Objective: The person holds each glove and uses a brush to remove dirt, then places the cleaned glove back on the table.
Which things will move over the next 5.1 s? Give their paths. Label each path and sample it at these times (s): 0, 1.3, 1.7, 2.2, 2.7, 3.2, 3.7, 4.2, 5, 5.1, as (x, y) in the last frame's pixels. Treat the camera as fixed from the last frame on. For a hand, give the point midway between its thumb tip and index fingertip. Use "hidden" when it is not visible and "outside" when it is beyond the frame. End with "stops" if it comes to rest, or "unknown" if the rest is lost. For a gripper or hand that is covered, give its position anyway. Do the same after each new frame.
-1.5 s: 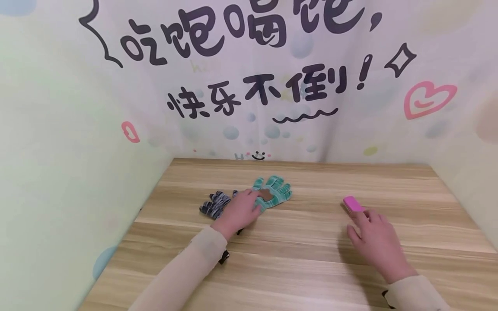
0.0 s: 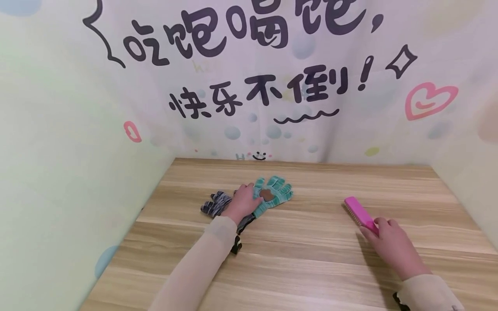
teal knit glove: (271, 193) (269, 195) (271, 195) (268, 193) (269, 194) (277, 198) (284, 206) (294, 215) (301, 223) (301, 224)
pink brush: (373, 227) (371, 228) (372, 227) (369, 227) (358, 225) (344, 224) (330, 222) (317, 220) (311, 219) (311, 220)
left hand: (257, 191) (258, 192) (258, 190) (257, 184) (261, 186) (270, 193) (280, 200) (290, 205) (298, 210) (297, 210)
right hand: (367, 224) (367, 233) (368, 230) (365, 230) (355, 227) (337, 227) (322, 223) (309, 218) stops

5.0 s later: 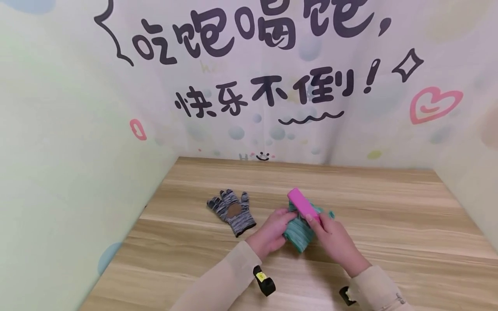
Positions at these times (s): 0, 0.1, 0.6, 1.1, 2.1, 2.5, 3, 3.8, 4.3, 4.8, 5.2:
teal knit glove: (304, 224) (304, 225) (298, 219) stops
left hand: (301, 211) (300, 211) (294, 207) (291, 205) (295, 206) (293, 205) (288, 202) (290, 202) (298, 204) stops

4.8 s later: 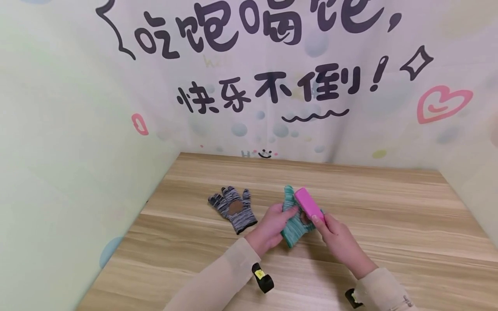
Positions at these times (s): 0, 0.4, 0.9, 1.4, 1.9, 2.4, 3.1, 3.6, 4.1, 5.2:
teal knit glove: (298, 218) (296, 217) (294, 214) (293, 215) (293, 216) (293, 215) (293, 215) (295, 217) (293, 214) (290, 211)
left hand: (299, 206) (297, 204) (293, 202) (292, 202) (295, 203) (290, 200) (292, 199) (293, 199) (289, 198) (285, 196)

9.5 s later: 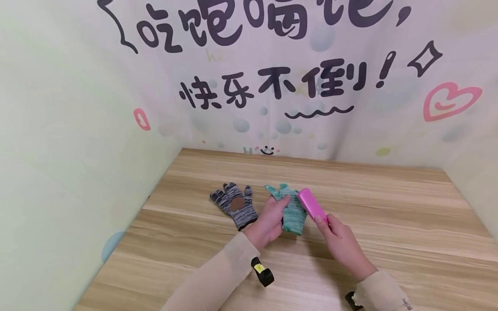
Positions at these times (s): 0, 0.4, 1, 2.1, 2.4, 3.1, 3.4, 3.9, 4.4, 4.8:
teal knit glove: (293, 209) (296, 213) (301, 215) (306, 217) (306, 218) (306, 218) (305, 218) (305, 219) (306, 222) (308, 224)
pink brush: (322, 219) (325, 214) (326, 214) (339, 219) (341, 217) (344, 218) (343, 218) (341, 217) (335, 216) (330, 216)
left hand: (287, 192) (290, 196) (295, 197) (300, 200) (301, 199) (301, 200) (301, 200) (300, 201) (304, 204) (308, 208)
right hand: (316, 220) (319, 216) (320, 215) (336, 219) (339, 218) (342, 220) (339, 219) (335, 224) (331, 226) (325, 227)

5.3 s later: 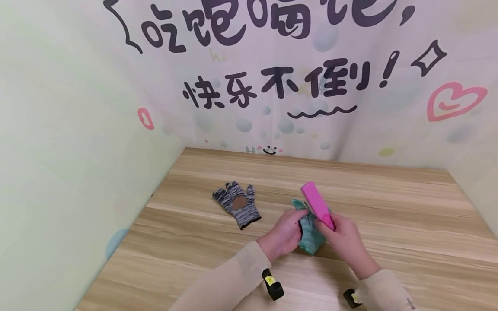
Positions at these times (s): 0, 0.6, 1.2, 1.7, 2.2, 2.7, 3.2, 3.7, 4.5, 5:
teal knit glove: (311, 229) (313, 233) (314, 234) (315, 235) (315, 230) (316, 224) (317, 223) (316, 222) (312, 219) (308, 218)
pink brush: (325, 216) (320, 217) (318, 218) (319, 217) (325, 212) (330, 207) (330, 206) (332, 207) (340, 208) (340, 210)
left hand: (312, 210) (312, 209) (312, 207) (311, 207) (312, 213) (319, 223) (318, 223) (312, 218) (306, 209) (301, 204)
right hand: (318, 225) (313, 225) (311, 230) (314, 228) (318, 222) (320, 216) (320, 214) (323, 213) (331, 217) (330, 218)

